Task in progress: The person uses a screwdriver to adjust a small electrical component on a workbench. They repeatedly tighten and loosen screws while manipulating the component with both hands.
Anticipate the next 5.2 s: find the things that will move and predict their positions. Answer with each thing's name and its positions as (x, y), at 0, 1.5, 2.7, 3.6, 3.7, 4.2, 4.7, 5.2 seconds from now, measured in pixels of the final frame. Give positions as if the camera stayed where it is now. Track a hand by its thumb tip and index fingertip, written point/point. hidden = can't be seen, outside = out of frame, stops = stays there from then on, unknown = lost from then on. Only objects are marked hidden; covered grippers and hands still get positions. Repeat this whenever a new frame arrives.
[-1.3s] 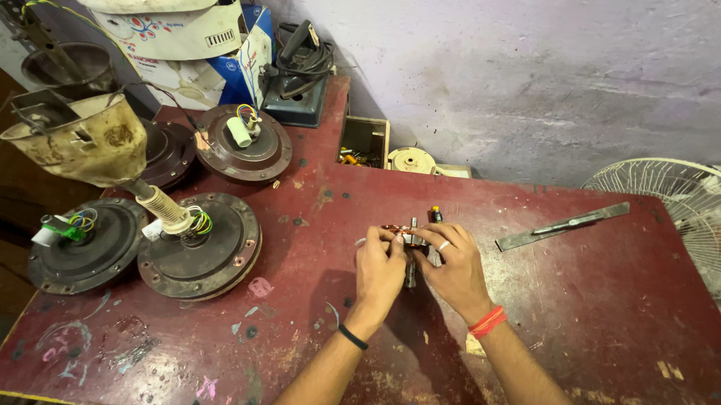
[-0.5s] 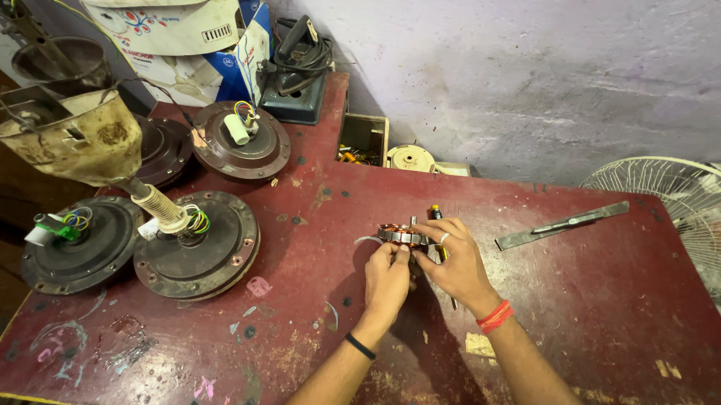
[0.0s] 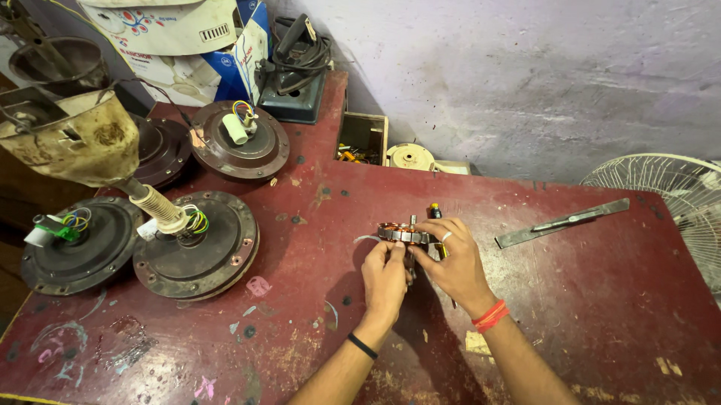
left hand: (399, 244)/(407, 254) (385, 293)/(385, 292) (384, 251)/(385, 219) (408, 248)/(412, 226) (411, 248)/(411, 224) (410, 246)/(411, 227) (414, 250)/(412, 230) (419, 257)/(423, 227)
right hand: (413, 249)/(419, 226) (410, 250)/(409, 229) (425, 253)/(423, 224) (405, 280)/(408, 273) (413, 281)/(415, 275) (442, 243)/(439, 233) (429, 223)/(427, 216) (440, 219)/(443, 215)

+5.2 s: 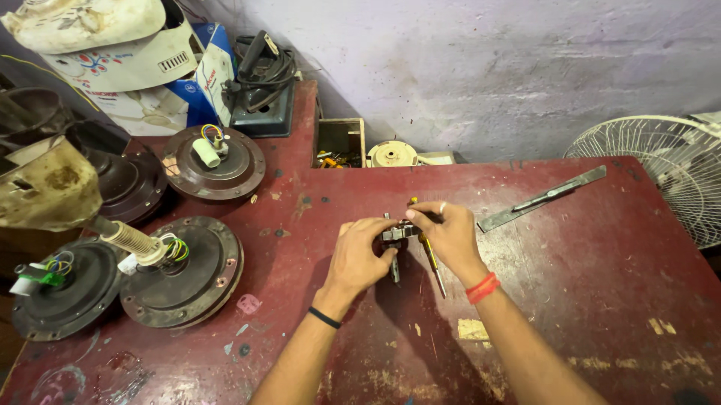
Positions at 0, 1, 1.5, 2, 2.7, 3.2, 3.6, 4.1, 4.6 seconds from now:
small motor stator with copper windings and shaft: (393, 234) (383, 234) (377, 236) (379, 237) (385, 235) (389, 235) (384, 236) (382, 234) (378, 240)
left hand: (394, 252)/(394, 222) (387, 246)/(384, 222) (365, 250)/(372, 229) (383, 249)/(375, 230) (382, 244)/(385, 226) (379, 246)/(388, 224) (392, 251)/(386, 228) (376, 245)/(384, 221) (365, 249)/(380, 230)
right hand: (411, 212)/(414, 208) (395, 266)/(398, 262) (391, 270)/(395, 264) (390, 281)/(392, 276) (467, 252)/(452, 242) (394, 247)/(397, 243) (387, 269)/(394, 265) (394, 245)/(393, 241) (391, 223)/(396, 224)

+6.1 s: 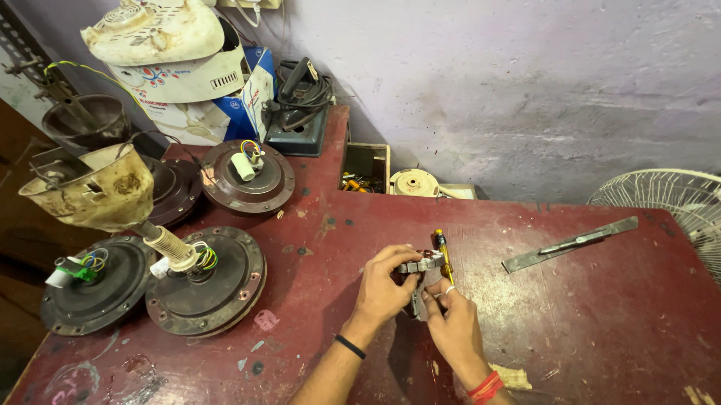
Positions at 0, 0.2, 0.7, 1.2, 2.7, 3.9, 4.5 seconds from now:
right hand: (428, 295)/(429, 293) (429, 306)/(431, 305) (428, 302)/(431, 294) (424, 277)/(428, 272) (435, 277)/(439, 254) (427, 306)/(427, 303) (429, 362)/(425, 357)

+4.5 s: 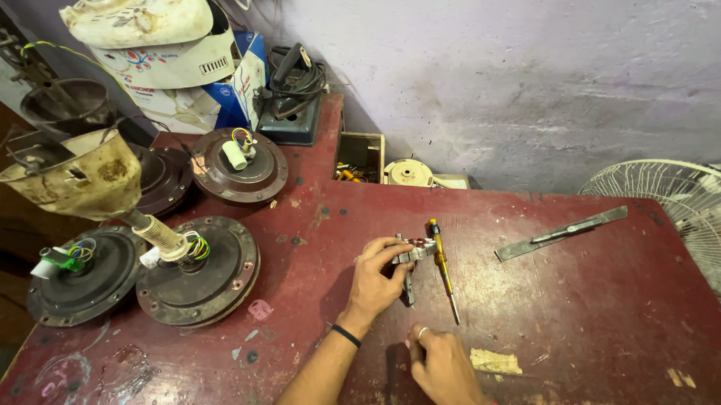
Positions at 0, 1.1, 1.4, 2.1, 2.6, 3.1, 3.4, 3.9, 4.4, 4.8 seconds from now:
left hand: (408, 265)/(408, 247) (412, 266)/(407, 246) (410, 268)/(406, 248) (395, 288)/(411, 278) (396, 276)/(407, 258) (406, 261)/(409, 240) (407, 261)/(412, 243) (409, 268)/(412, 254) stops
right hand: (418, 349)/(415, 344) (416, 314)/(412, 313) (408, 363)/(414, 361) (408, 307)/(406, 313) (413, 264)/(415, 256) (410, 249)/(414, 241) (414, 247)/(421, 243) (423, 280)/(423, 281) (417, 264)/(422, 261) (420, 279)/(428, 274)

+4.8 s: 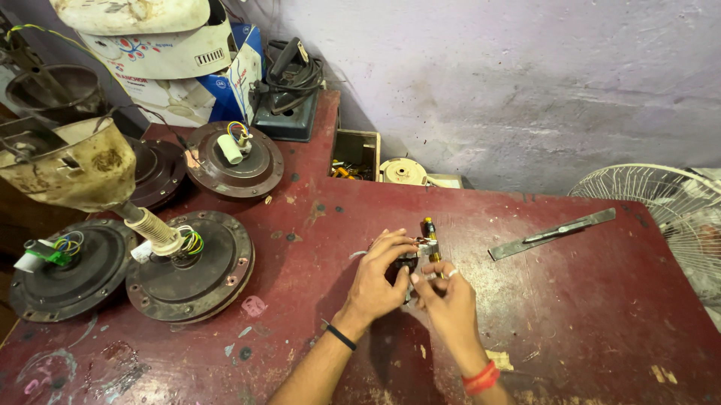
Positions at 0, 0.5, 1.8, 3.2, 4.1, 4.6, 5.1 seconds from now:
right hand: (416, 278)/(424, 272) (422, 269)/(424, 277) (422, 263)/(423, 262) (425, 262)/(424, 263) (411, 274)/(411, 278) (413, 286)/(413, 288) (412, 276)/(410, 272)

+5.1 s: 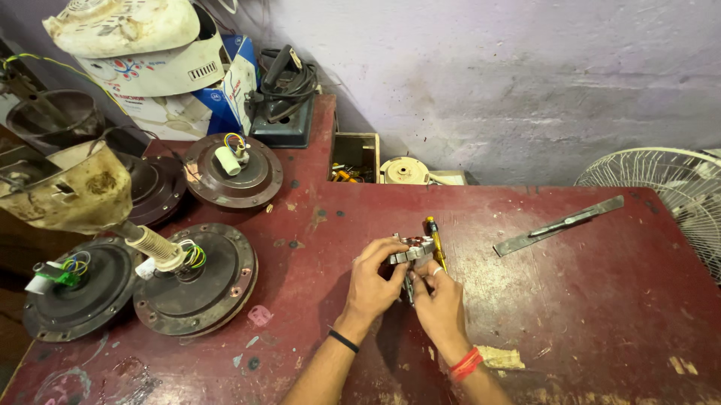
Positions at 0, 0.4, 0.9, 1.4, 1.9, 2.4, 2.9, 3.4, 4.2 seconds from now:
right hand: (415, 277)/(413, 273) (417, 318)/(415, 317) (439, 300)/(451, 290) (413, 266)/(412, 242) (414, 261)/(412, 242) (417, 265)/(415, 242) (419, 274)/(419, 265) (439, 371)/(426, 365) (421, 285)/(418, 281)

